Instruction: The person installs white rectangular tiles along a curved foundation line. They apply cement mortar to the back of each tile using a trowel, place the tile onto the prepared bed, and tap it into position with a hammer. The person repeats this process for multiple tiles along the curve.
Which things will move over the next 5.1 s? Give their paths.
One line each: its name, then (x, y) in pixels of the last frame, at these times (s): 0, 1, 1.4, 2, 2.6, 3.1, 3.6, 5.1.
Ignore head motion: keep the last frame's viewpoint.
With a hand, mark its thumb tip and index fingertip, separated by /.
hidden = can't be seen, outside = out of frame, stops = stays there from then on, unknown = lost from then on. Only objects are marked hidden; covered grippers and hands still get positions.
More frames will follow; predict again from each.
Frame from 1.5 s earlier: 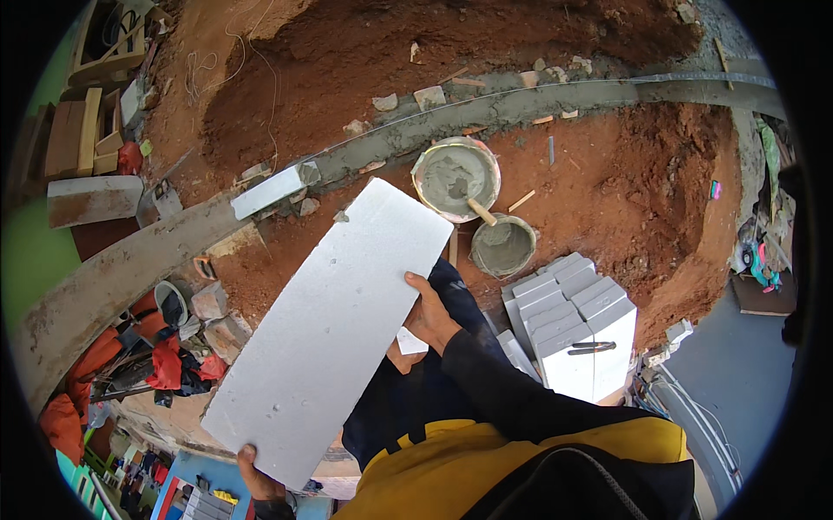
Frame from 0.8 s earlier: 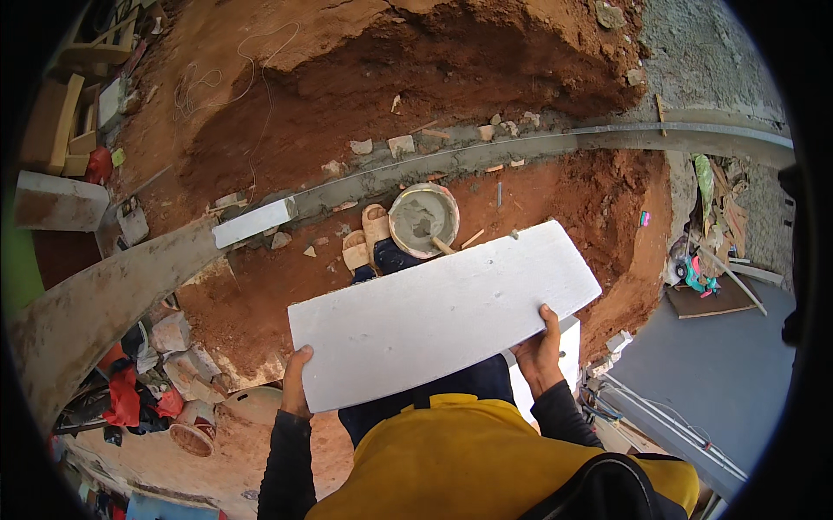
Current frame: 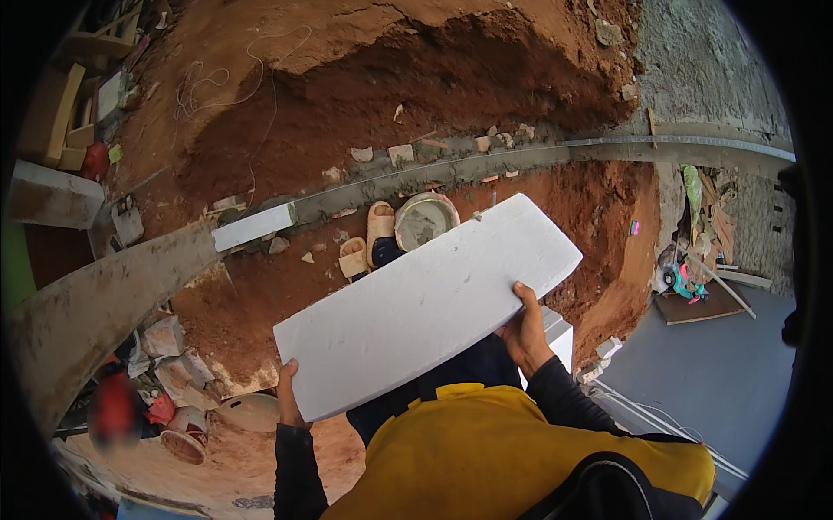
long white rectangular block: (429, 307) (447, 269) (472, 264) (386, 300) (382, 238) (377, 195) (368, 191) (357, 183)
left hand: (292, 359)/(306, 346) (405, 368)/(401, 318) (433, 310)/(449, 282) (370, 350)/(382, 289) (348, 278)/(358, 231) (359, 210)/(365, 184) (343, 207)/(353, 180) (339, 192)/(341, 171)
right hand: (518, 283)/(507, 284) (521, 263)/(510, 262) (547, 258)/(535, 257) (468, 315)/(475, 275) (453, 239)/(441, 208) (462, 193)/(450, 164) (439, 190)/(431, 159) (430, 185)/(418, 154)

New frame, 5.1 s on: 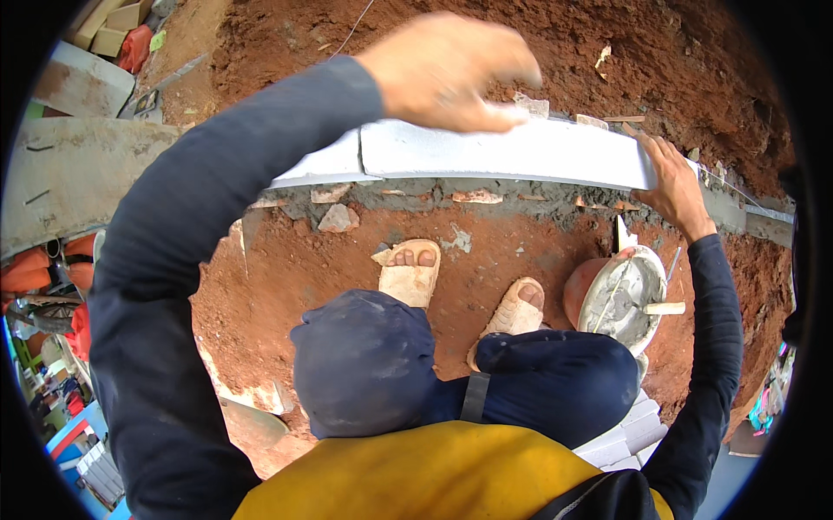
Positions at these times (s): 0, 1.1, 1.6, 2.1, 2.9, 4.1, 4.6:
long white rectangular block: (514, 151) (558, 175) (560, 178) (547, 175) (529, 182) (536, 213) (534, 182)
left hand: (502, 125)/(516, 78) (359, 152)/(359, 130) (339, 149)/(357, 132) (365, 152)/(368, 133) (360, 167)/(355, 136) (342, 197)/(342, 126) (366, 183)/(348, 139)
right hand: (641, 198)/(640, 131) (689, 193)/(682, 189) (690, 197)/(682, 194) (692, 207)/(686, 203) (700, 210)/(694, 205) (699, 216)/(695, 211) (700, 217)/(697, 212)

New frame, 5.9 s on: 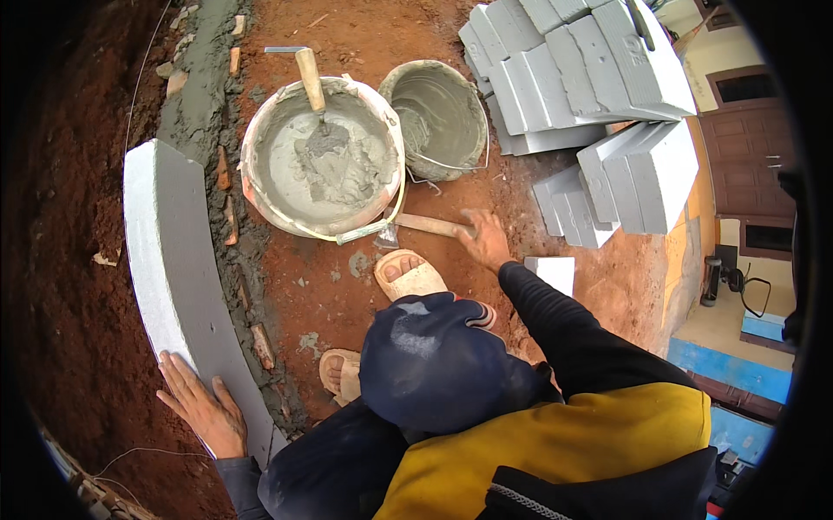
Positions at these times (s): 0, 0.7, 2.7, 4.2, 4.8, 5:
wooden-handled hatchet: (424, 226) (566, 206) (161, 360) (118, 309) (104, 223) (52, 156)
left hand: (209, 382)/(170, 353) (227, 375)/(186, 346) (223, 361)/(187, 333) (222, 375)/(186, 343) (224, 379)/(192, 345) (227, 378)/(197, 346)
right hand: (462, 227)/(470, 209) (569, 224)/(569, 213) (151, 354)/(152, 336) (107, 291)/(114, 271) (103, 210)/(111, 177) (79, 175)/(96, 138)

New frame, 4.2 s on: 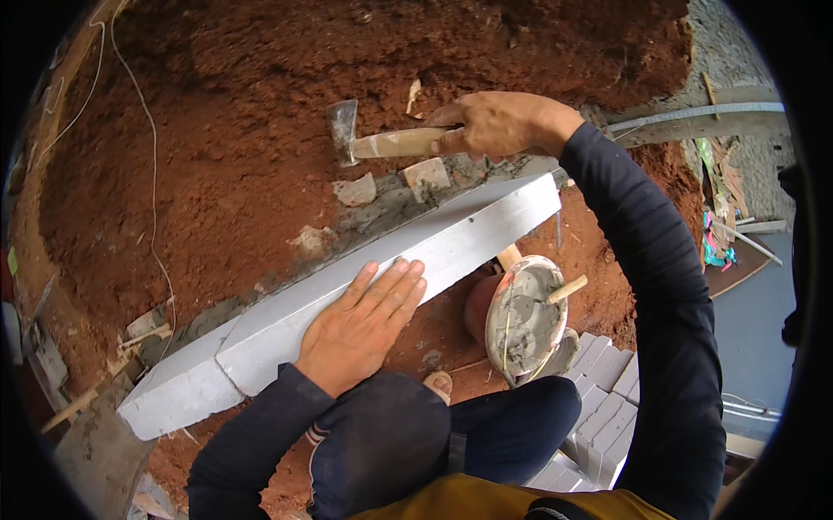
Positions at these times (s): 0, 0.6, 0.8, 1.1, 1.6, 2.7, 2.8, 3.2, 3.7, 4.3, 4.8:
wooden-handled hatchet: (397, 142) (490, 133) (607, 131) (610, 251) (581, 263) (575, 298) (509, 289) (517, 290) (552, 268) (566, 243) (258, 247)
left hand: (392, 326)/(421, 281) (384, 326)/(414, 285) (381, 326)/(412, 289) (349, 349)/(365, 312) (334, 353)/(358, 318) (336, 355)/(360, 322) (337, 355)/(363, 320) (354, 359)/(376, 313) (351, 340)/(379, 304) (380, 325)/(409, 287) (269, 386)/(205, 326)
right hand: (442, 146)/(442, 142) (519, 152)/(532, 151) (599, 190)/(603, 189) (590, 288)/(586, 294) (566, 302)/(570, 307) (529, 322)/(544, 294) (517, 329)/(529, 306) (509, 335)/(522, 318) (537, 315)/(551, 303) (553, 289)/(559, 277) (288, 244)/(284, 212)

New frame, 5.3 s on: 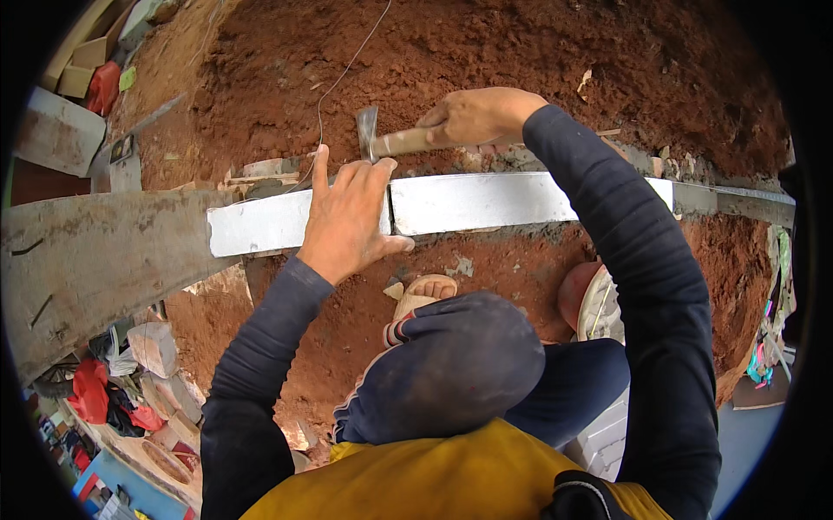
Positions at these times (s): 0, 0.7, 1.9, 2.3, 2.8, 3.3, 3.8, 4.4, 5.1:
wooden-handled hatchet: (406, 140) (565, 181) (671, 256) (609, 238) (687, 261) (653, 241) (699, 270) (575, 234) (685, 237)
left hand: (399, 243)/(388, 163) (391, 214)/(380, 168) (486, 236)/(535, 197) (484, 220)/(530, 196) (516, 226)/(560, 206) (517, 226)/(560, 206) (444, 202)/(446, 153) (397, 198)/(386, 178) (523, 249)/(577, 209)
right hand: (436, 142)/(428, 138) (580, 232)/(585, 201) (636, 270)/(641, 268) (611, 273)/(622, 271) (688, 253)/(678, 262) (655, 239)/(648, 251) (683, 280)/(677, 282) (585, 268)/(598, 252) (668, 269)/(677, 263)

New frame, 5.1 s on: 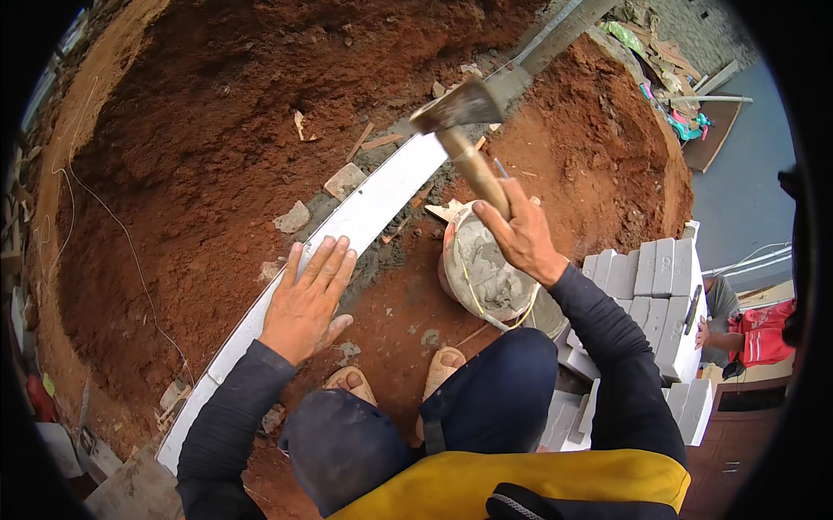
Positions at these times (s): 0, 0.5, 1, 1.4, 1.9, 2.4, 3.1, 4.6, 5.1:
wooden-handled hatchet: (471, 162) (483, 163) (478, 172) (514, 165) (511, 204) (430, 220) (449, 187) (555, 380) (486, 378)
left hand: (345, 321)/(349, 256) (342, 298)/(355, 253) (333, 294)/(353, 252) (323, 319)/(339, 276) (279, 359)/(292, 315) (275, 359)/(288, 316) (356, 251)/(382, 210) (367, 272)/(403, 234) (438, 476)/(404, 428)
right hand: (479, 209)/(489, 190) (488, 194)/(496, 187) (478, 173)/(486, 181) (508, 173)/(514, 184) (440, 266)/(444, 232) (447, 251)/(457, 228) (466, 221)/(479, 205) (550, 408)/(548, 407) (483, 435)/(487, 443)

